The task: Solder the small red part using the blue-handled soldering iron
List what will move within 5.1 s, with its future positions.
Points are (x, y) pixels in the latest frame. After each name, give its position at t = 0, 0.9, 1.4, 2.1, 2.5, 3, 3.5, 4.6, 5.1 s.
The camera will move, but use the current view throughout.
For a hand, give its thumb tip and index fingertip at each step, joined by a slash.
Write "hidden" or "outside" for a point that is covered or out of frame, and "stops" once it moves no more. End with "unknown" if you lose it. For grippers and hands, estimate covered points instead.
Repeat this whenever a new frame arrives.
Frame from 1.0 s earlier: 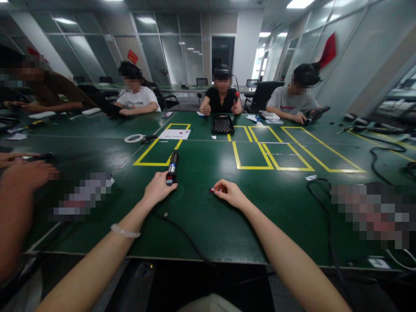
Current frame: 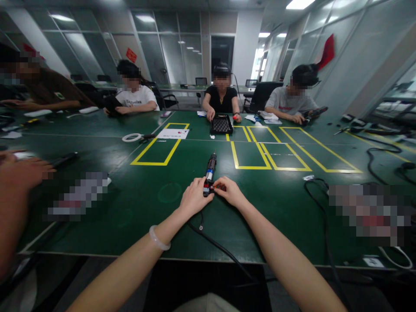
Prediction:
black and blue corded soldering tool: (210, 173) (212, 172) (207, 172) (176, 167) (149, 161) (142, 160) (141, 159) (138, 162) (138, 162)
left hand: (211, 194)/(207, 179) (214, 189)/(208, 180) (207, 189)/(202, 177) (175, 181)/(169, 171) (149, 176)/(141, 169) (141, 176)/(134, 170) (139, 172)/(132, 172) (208, 182)/(210, 182) (215, 193)/(214, 193)

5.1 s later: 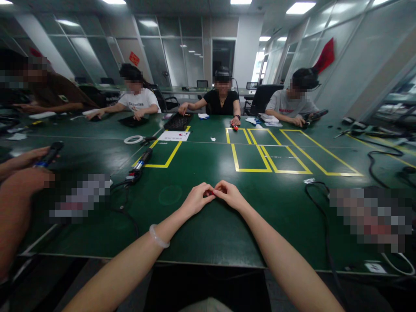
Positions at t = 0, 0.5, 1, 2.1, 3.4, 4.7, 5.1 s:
black and blue corded soldering tool: (140, 166) (140, 166) (140, 166) (140, 166) (140, 166) (142, 164) (164, 167)
left hand: (215, 196)/(215, 196) (195, 177)/(183, 164) (212, 193)/(212, 186) (212, 190)/(213, 189) (211, 190)/(211, 187) (144, 177)/(137, 172) unknown

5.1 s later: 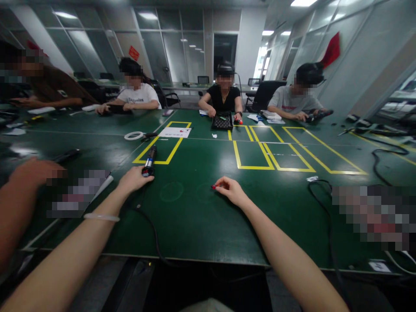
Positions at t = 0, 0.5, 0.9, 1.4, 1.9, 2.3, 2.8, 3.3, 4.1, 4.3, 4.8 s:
black and blue corded soldering tool: (166, 163) (202, 169) (217, 173) (217, 173) (218, 173) (219, 172) (218, 171) (217, 171) (212, 171) stops
right hand: (216, 189)/(217, 187) (217, 187)/(219, 187) (219, 187)/(218, 186) (219, 188)/(216, 187) (218, 188)/(215, 188) (225, 183)/(219, 181) (223, 186)/(215, 182) (220, 190)/(213, 188) stops

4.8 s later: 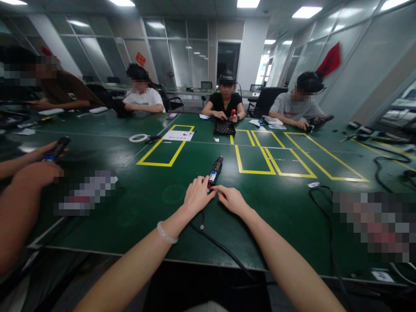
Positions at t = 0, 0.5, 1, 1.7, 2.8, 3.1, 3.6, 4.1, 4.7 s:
black and blue corded soldering tool: (214, 174) (190, 170) (155, 164) (146, 163) stops
small red part: hidden hidden hidden hidden hidden hidden (157, 169) (214, 189) (216, 190)
left hand: (214, 190)/(209, 178) (191, 184)/(185, 173) (155, 175)/(148, 168) (147, 177)/(139, 166) (153, 177)/(149, 173) (147, 175)/(142, 170) (157, 169)/(154, 168) (214, 186)/(217, 179) (215, 193)/(216, 190)
right hand: (219, 193)/(212, 189) (221, 191)/(216, 184) (236, 178)/(239, 169) (229, 184)/(226, 175) (227, 185)/(223, 179) (227, 185)/(223, 180) (226, 185)/(222, 181) (217, 194)/(215, 185) (216, 189)/(217, 191)

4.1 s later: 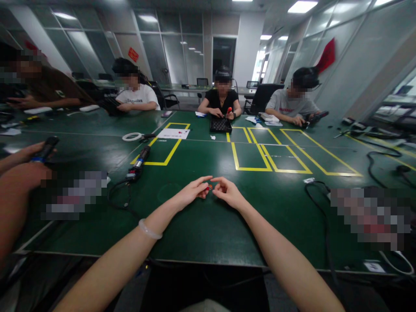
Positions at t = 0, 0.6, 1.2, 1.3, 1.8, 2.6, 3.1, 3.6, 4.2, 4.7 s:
black and blue corded soldering tool: (140, 162) (140, 162) (140, 162) (140, 162) (140, 161) (156, 164) (205, 173) (213, 175) stops
left hand: (210, 184)/(213, 178) (211, 192)/(212, 189) (196, 180)/(199, 180) (185, 178)/(187, 173) (143, 177)/(136, 162) (160, 180)/(158, 169) (205, 196)/(206, 178) (212, 199)/(214, 183) (213, 200)/(214, 188) (213, 200)/(214, 189)
right hand: (213, 192)/(211, 183) (212, 187)/(213, 189) (213, 189)/(214, 186) (213, 189)/(214, 186) (214, 190)/(214, 188) (214, 190)/(212, 188) (215, 189)/(215, 187) (217, 190)/(217, 190) (221, 184)/(219, 185) (221, 184)/(220, 186)

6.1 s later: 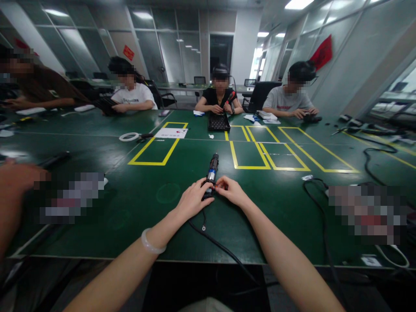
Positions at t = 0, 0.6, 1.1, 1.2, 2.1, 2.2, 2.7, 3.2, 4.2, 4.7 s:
black and blue corded soldering tool: (212, 174) (211, 174) (211, 174) (210, 174) (211, 175) (211, 175) (202, 173) (194, 174) (192, 178) (210, 195)
small red part: (214, 187) (214, 186) (218, 183) (218, 183) (226, 173) (226, 173) (232, 168) (235, 158) (228, 179) (239, 163)
left hand: (212, 199)/(213, 188) (212, 198)/(212, 184) (211, 198)/(210, 178) (211, 198)/(210, 176) (210, 172)/(219, 172) (211, 172)/(218, 172) (200, 168)/(205, 169) (189, 177)/(188, 171) (193, 184)/(185, 182) (221, 188)/(209, 194)
right hand: (217, 190)/(217, 187) (217, 191)/(216, 187) (220, 187)/(220, 183) (221, 185)/(222, 181) (228, 176)/(227, 172) (228, 175)/(227, 171) (234, 172)/(233, 168) (238, 162)/(237, 159) (231, 182)/(229, 180) (242, 166)/(240, 165)

